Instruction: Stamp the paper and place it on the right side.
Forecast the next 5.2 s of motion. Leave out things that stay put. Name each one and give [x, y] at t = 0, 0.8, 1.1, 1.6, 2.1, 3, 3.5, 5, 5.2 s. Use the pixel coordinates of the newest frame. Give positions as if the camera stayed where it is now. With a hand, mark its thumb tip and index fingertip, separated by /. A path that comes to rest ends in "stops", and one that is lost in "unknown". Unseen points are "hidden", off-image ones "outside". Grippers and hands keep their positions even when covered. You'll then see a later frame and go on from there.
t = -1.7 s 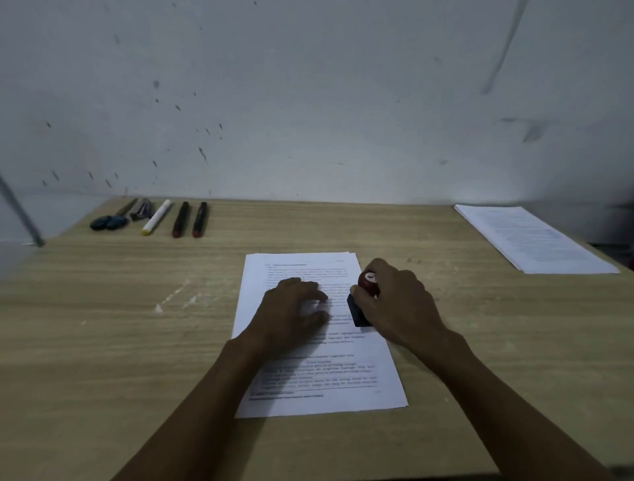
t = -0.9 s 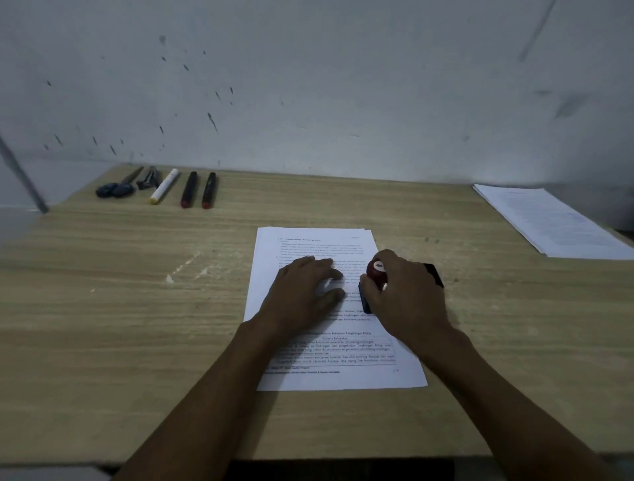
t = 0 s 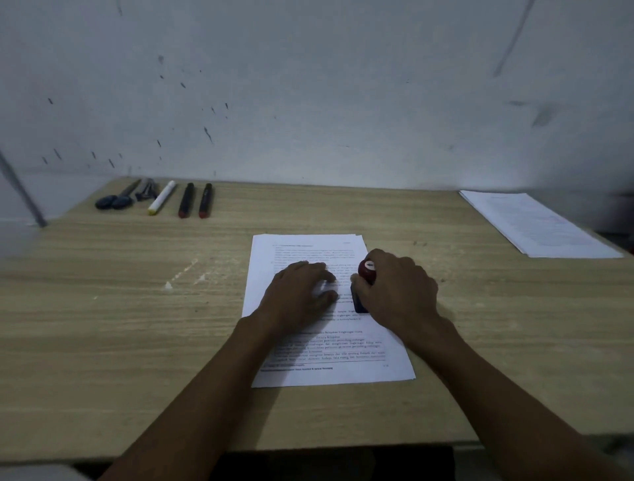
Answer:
rubber stamp with red handle: [365, 284] [429, 259] [423, 261] stops
printed sheet with a table: [320, 306] [320, 306] [320, 306] [320, 306] [320, 306] [329, 283] [343, 230] [536, 230] [529, 231]
left hand: [337, 292]/[332, 280] [342, 268]/[338, 250] [327, 265]/[325, 248] [320, 263]/[316, 246] [293, 285]/[279, 268] [284, 277]/[260, 249] [277, 218]/[278, 216] [500, 203]/[503, 200] [494, 205]/[491, 202]
right hand: [352, 270]/[365, 263] [417, 246]/[426, 246] [413, 248]/[420, 236] [405, 253]/[441, 220] [363, 302]/[385, 308] [388, 282]/[389, 286] [420, 232]/[413, 241] [586, 222]/[593, 225] [579, 221]/[586, 227]

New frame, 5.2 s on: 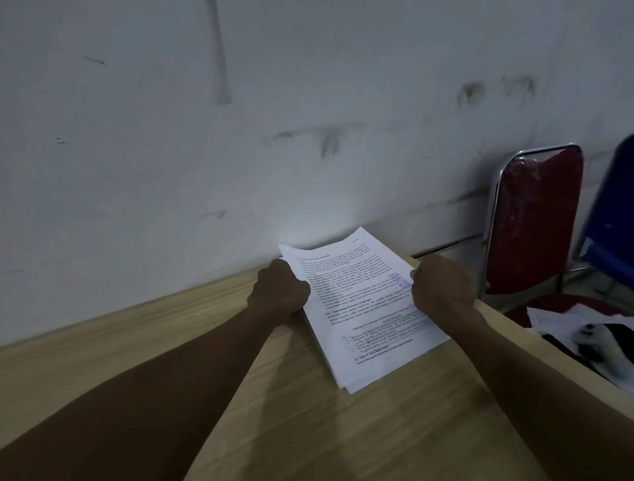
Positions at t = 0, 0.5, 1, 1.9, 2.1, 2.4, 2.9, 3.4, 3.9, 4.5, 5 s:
printed sheet with a table: [361, 304] [354, 307] [355, 304] [366, 290] stops
left hand: [302, 285]/[300, 278] [314, 298]/[301, 288] [324, 299]/[310, 293] outside outside outside outside outside outside outside outside
right hand: [413, 272]/[423, 276] [400, 276]/[420, 271] [397, 279]/[419, 262] outside outside outside unknown

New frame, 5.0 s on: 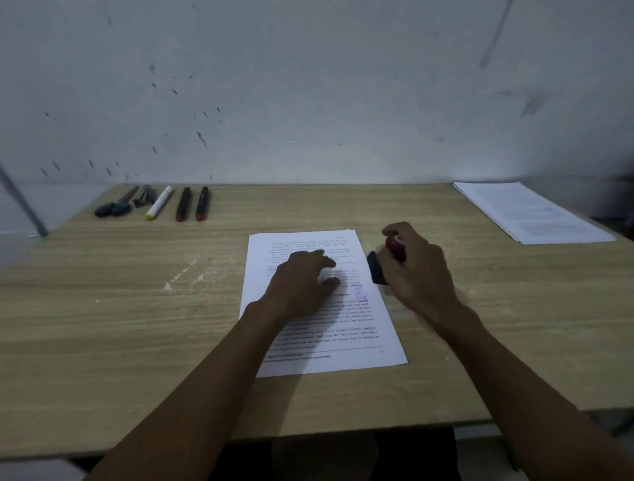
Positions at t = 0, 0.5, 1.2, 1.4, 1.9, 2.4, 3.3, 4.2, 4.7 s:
rubber stamp with red handle: [388, 258] [427, 250] [414, 250] stops
printed sheet with dense text: [314, 300] [314, 300] [314, 300] [314, 300] [314, 300] [317, 289] [393, 200] [517, 213] [519, 220]
left hand: [339, 279]/[333, 264] [353, 260]/[348, 243] [333, 252]/[327, 236] [322, 254]/[316, 238] [290, 284]/[277, 271] [286, 277]/[263, 252] [342, 161]/[328, 184] [487, 184]/[479, 187] [496, 196]/[480, 193]
right hand: [379, 246]/[380, 234] [419, 239]/[419, 219] [402, 241]/[412, 212] [402, 249]/[436, 223] [356, 300]/[379, 299] [367, 286]/[372, 291] [472, 193]/[466, 206] [579, 200]/[585, 210] [574, 206]/[583, 208]

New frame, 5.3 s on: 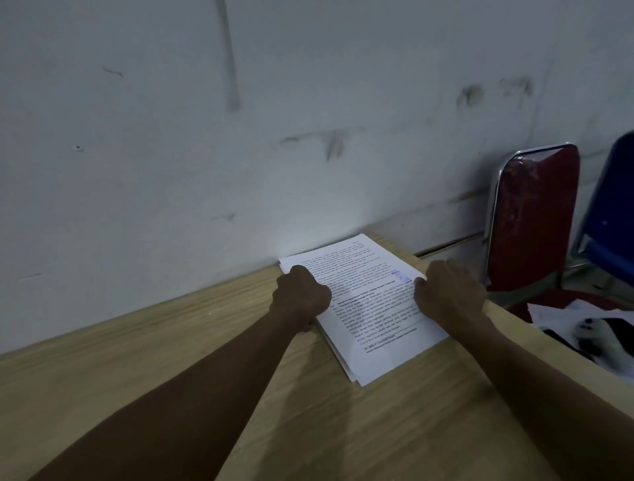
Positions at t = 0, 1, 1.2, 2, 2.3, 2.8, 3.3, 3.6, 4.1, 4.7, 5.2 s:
printed sheet with dense text: [365, 303] [374, 283] stops
left hand: [325, 292]/[316, 288] outside outside outside outside outside outside outside outside outside outside
right hand: [418, 276]/[433, 274] outside outside unknown

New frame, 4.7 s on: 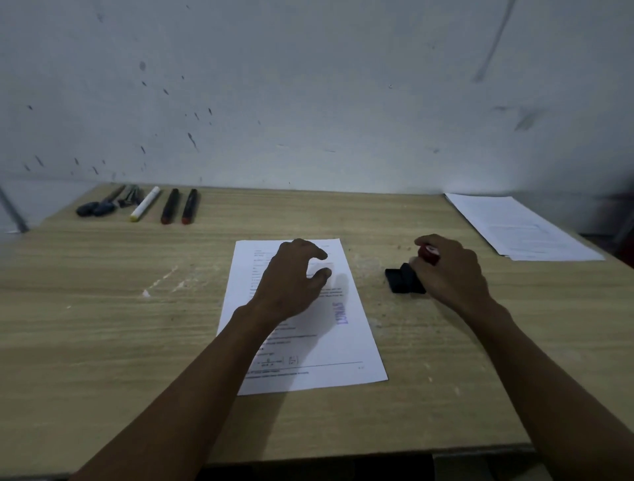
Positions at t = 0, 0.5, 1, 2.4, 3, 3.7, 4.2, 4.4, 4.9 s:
rubber stamp with red handle: [421, 267] [400, 264] [400, 261] [400, 261] [400, 261] [400, 261] hidden hidden hidden
printed sheet with formulas: [297, 311] [297, 311] [297, 311] [296, 271] [310, 250] [456, 209] [511, 238] [513, 240] [505, 238]
left hand: [327, 268]/[325, 253] [308, 260]/[307, 248] [285, 266]/[279, 254] [237, 255]/[230, 253] [253, 235]/[241, 240] [414, 164]/[410, 175] [482, 200]/[472, 200] [485, 209]/[479, 208] [485, 209]/[478, 206]
right hand: [412, 258]/[413, 239] [393, 256]/[390, 233] [385, 273]/[411, 263] [363, 276]/[358, 285] [375, 265]/[380, 274] [546, 202]/[544, 224] [589, 234]/[597, 241] [583, 230]/[594, 237] [563, 226]/[574, 229]

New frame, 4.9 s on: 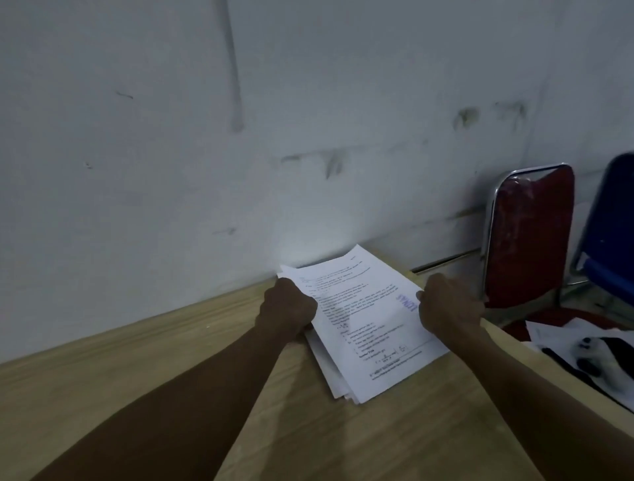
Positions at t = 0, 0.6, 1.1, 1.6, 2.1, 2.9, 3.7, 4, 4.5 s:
printed sheet with formulas: [364, 318] [362, 321] [365, 317] [362, 287] [384, 231] [384, 242] [373, 321] [364, 317] [363, 320]
stack of white papers: [354, 325] [360, 326] [362, 321] [359, 291] [385, 233] [385, 244] [373, 324] [364, 320] [363, 323]
left hand: [314, 302]/[308, 294] [331, 310]/[329, 305] [324, 306]/[318, 305] [326, 301]/[318, 308] [319, 257]/[329, 246] [338, 265]/[343, 257] [327, 313]/[322, 312] [324, 309]/[316, 305] [326, 311]/[319, 306]
right hand: [416, 292]/[429, 291] [390, 302]/[422, 297] [386, 310]/[415, 294] [406, 274]/[410, 270] [432, 271]/[436, 250] [438, 267]/[440, 252] [409, 299]/[421, 302] [399, 295]/[413, 296] [408, 297]/[415, 281]

